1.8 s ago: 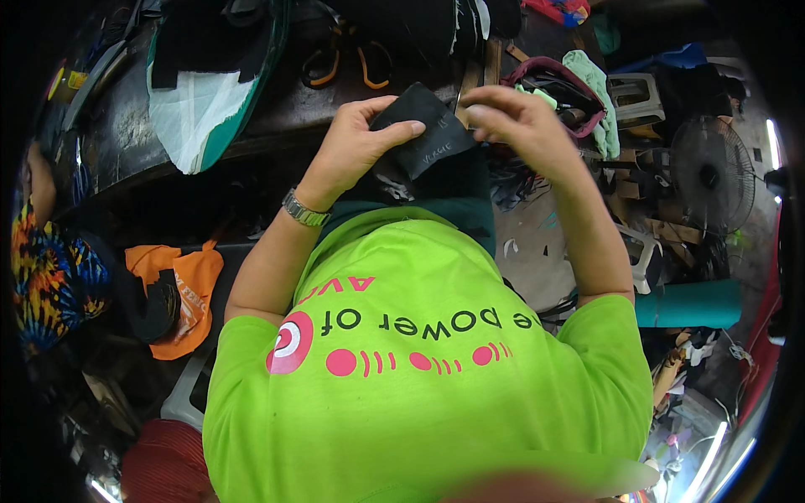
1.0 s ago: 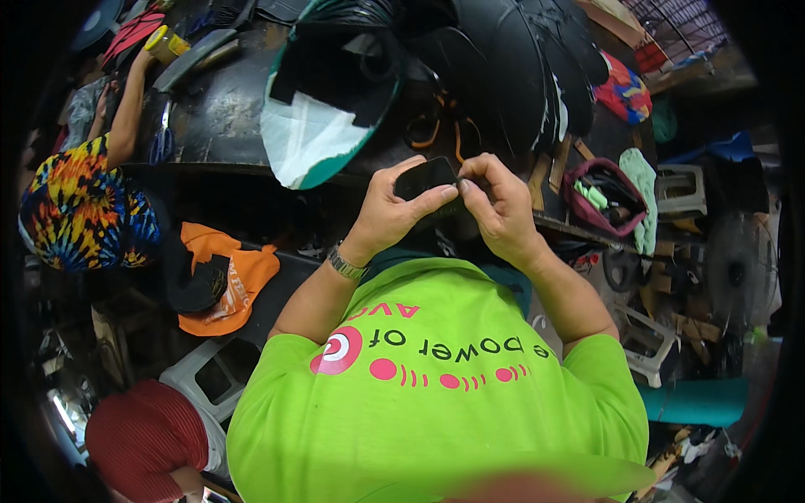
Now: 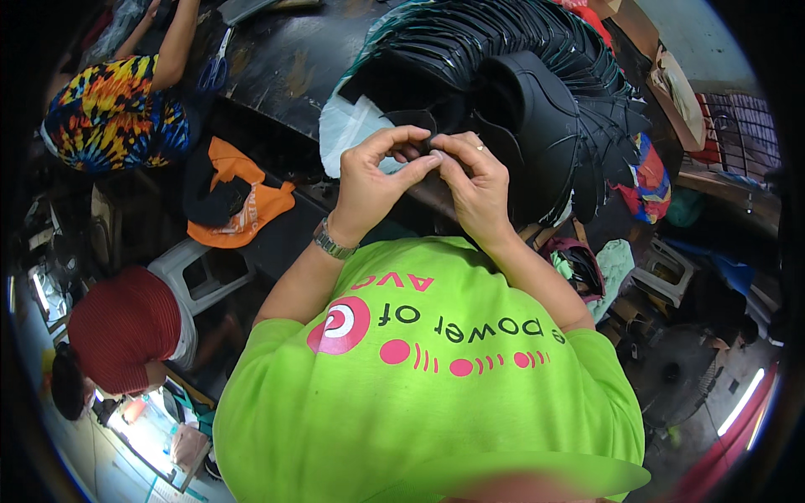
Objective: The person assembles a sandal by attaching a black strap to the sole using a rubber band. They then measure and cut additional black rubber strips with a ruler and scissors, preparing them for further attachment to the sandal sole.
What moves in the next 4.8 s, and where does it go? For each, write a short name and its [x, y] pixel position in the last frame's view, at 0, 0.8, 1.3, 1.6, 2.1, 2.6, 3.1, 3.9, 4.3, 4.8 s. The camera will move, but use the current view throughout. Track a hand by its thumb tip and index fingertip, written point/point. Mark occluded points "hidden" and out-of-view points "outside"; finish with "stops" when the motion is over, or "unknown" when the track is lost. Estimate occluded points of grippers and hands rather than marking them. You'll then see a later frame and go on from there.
black rubber tag with handwriting: [415, 136] [415, 129] [419, 124] [421, 125] [430, 135] [440, 131] [437, 136] [509, 147] [501, 156] hidden
long narrow black strap: hidden hidden hidden hidden hidden hidden [449, 103] [444, 99] [435, 105] [402, 108]
left hand: [431, 160]/[426, 137] [391, 126]/[391, 110] [398, 109]/[399, 97] [400, 113]/[401, 99] [437, 119]/[434, 111] [437, 106]/[437, 81] [441, 106]/[431, 101] [438, 100]/[417, 104] [426, 108]/[406, 115] [365, 115]/[346, 127]
right hand: [436, 156]/[433, 141] [454, 136]/[443, 110] [442, 127]/[454, 112] [456, 142]/[461, 125] [443, 152]/[446, 135] [470, 124]/[465, 101] [458, 143]/[458, 130] [518, 119]/[507, 108] [519, 155]/[519, 131] [471, 167]/[468, 128]

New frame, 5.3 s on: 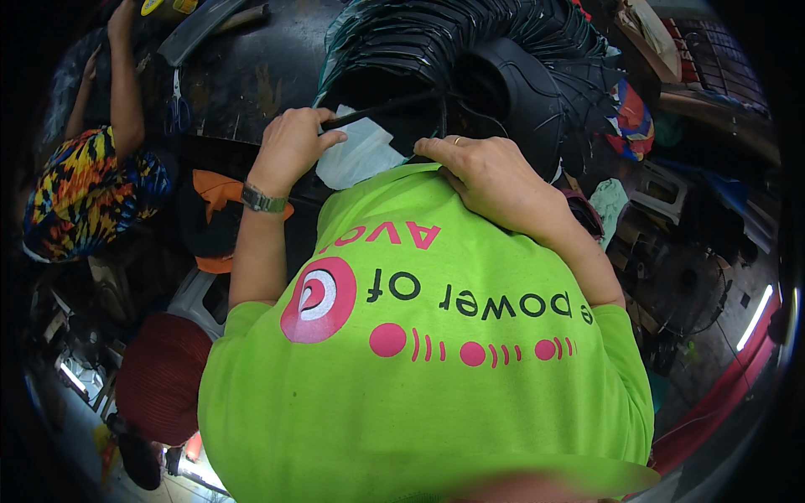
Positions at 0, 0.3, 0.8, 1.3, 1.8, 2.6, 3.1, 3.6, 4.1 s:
long narrow black strap: [375, 109] [428, 112] [382, 94] [422, 56] [373, 103] [374, 140] [388, 143] stops
left hand: [345, 133]/[335, 120] [422, 112]/[434, 77] [356, 92]/[335, 123] outside/[439, 10] [329, 115]/[313, 137] [416, 106]/[418, 97] [423, 101]/[426, 110] [416, 108]/[425, 117] [421, 108]/[422, 102]
right hand: [446, 172]/[422, 147] [445, 174]/[422, 155] [473, 153]/[472, 122] [449, 150]/[434, 143] [436, 144]/[438, 134] [447, 157]/[442, 150] [453, 63]/[445, 25] [431, 115]/[419, 96] [436, 116]/[431, 101]

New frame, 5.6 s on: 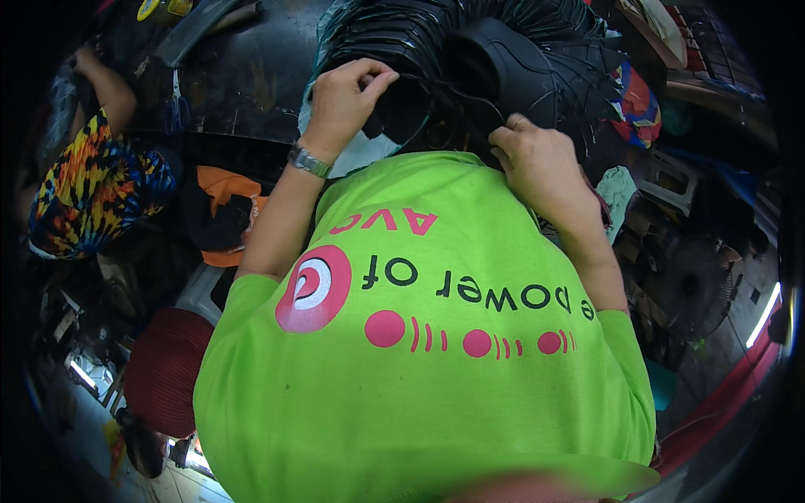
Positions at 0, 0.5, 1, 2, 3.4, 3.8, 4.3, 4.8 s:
black rubber tag with handwriting: [481, 128] [404, 122] [388, 104] [376, 94] [390, 81] [387, 80] [377, 84] [384, 79]
long narrow black strap: [405, 78] [359, 183] [352, 142] [338, 45] [338, 45] [338, 45] [338, 45] hidden
left hand: [392, 79]/[385, 69] [366, 162]/[368, 145] [374, 114]/[348, 57] [372, 124]/[383, 126] [388, 92]/[378, 77] [390, 93]/[386, 81] [381, 85]/[381, 70] [390, 76]/[392, 64]
right hand: [501, 152]/[498, 141] [421, 96]/[415, 91] [403, 83]/[400, 76] [405, 75]/[400, 78] [404, 89]/[398, 77] [405, 93]/[401, 80] [402, 86]/[404, 62] [405, 87]/[407, 50]

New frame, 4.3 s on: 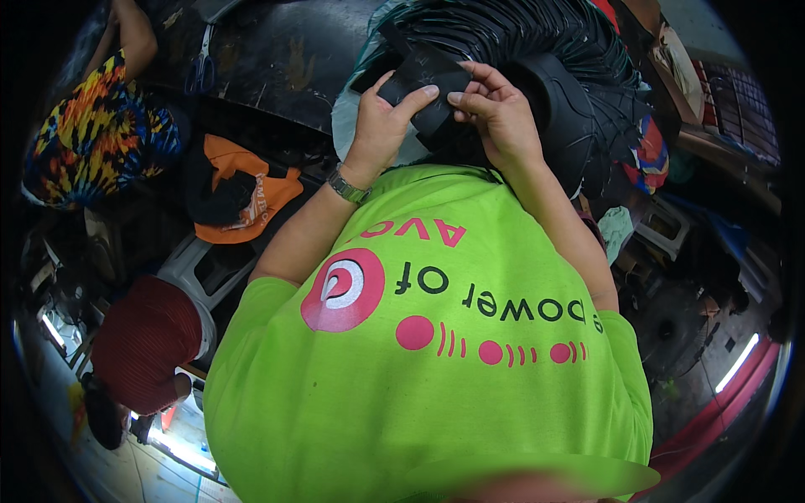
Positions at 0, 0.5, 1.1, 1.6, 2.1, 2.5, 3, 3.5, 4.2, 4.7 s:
black rubber tag with handwriting: [425, 88] [432, 84] [441, 95] [443, 106] [451, 116] [450, 122] [444, 119] [452, 116] [448, 132] [444, 123]
left hand: [430, 90]/[431, 74] [439, 83]/[441, 71] [432, 106]/[435, 96] [431, 107]/[432, 100] [445, 116]/[445, 106] [450, 115]/[446, 103] [450, 122]/[448, 106] [443, 128]/[458, 120] [435, 111]/[452, 108] [441, 102]/[453, 96]
right hand: [450, 96]/[455, 72] [455, 97]/[459, 61] [454, 97]/[460, 66] [447, 92]/[456, 77] [471, 97]/[465, 82] [467, 110]/[459, 91] [462, 109]/[461, 98] [477, 101]/[478, 85] [465, 124]/[466, 108] [467, 112]/[459, 99]

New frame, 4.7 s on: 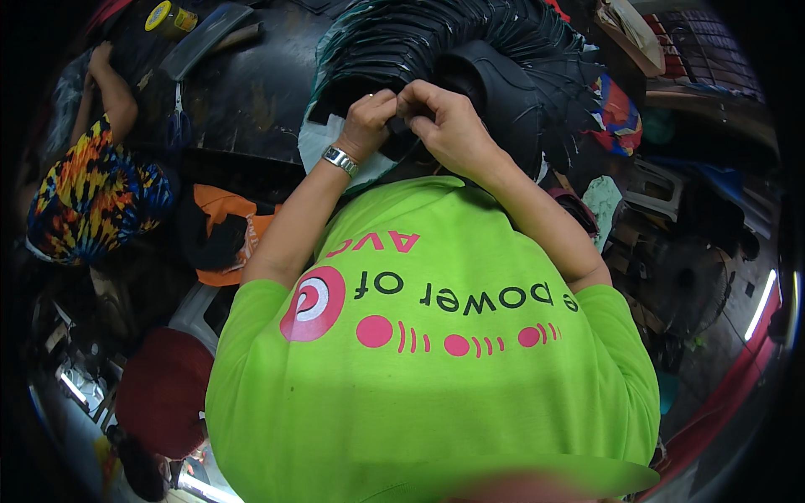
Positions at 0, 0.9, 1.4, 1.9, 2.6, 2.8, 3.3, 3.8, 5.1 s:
black rubber tag with handwriting: [399, 132] [403, 133] [406, 133] [413, 128] [413, 129] [413, 127] [412, 118] [421, 128] [403, 130]
long narrow black strap: hidden hidden hidden hidden hidden [427, 129] [435, 130] [443, 132] [417, 158]
left hand: [396, 113]/[404, 105] [416, 129]/[423, 114] [404, 111]/[407, 103] [414, 122]/[419, 106] [421, 125]/[426, 111] [424, 127]/[428, 114] [432, 124]/[427, 101] [427, 124]/[415, 114] [402, 114]/[410, 108]
right hand: [413, 115]/[402, 105] [406, 157]/[398, 147] [419, 139]/[423, 109] [429, 125]/[430, 112] [420, 131]/[424, 125] [429, 147]/[429, 137] [422, 139]/[425, 133] [443, 146]/[443, 146] [450, 168]/[452, 146]

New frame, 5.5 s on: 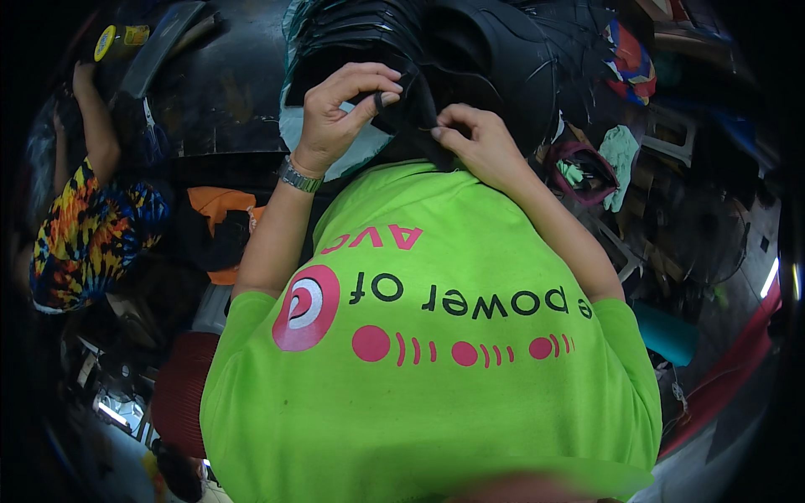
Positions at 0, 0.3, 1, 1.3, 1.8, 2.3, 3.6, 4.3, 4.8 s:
long narrow black strap: [424, 119] [440, 78] [427, 71] [422, 68] [414, 63] [391, 62] hidden [417, 73] [419, 75]
left hand: [388, 96]/[397, 85] [390, 99]/[405, 90] [385, 72]/[390, 58] [384, 68]/[386, 52] [393, 74]/[392, 61] [391, 68]/[394, 59] [389, 81]/[389, 67] [398, 81]/[410, 73] [397, 73]/[410, 66]
right hand: [437, 131]/[440, 125] [479, 80]/[474, 62] [359, 37]/[353, 28] [390, 76]/[407, 57] [429, 49]/[421, 32] [409, 66]/[390, 40] [406, 78]/[406, 71] [423, 88]/[427, 73] [430, 93]/[430, 77]

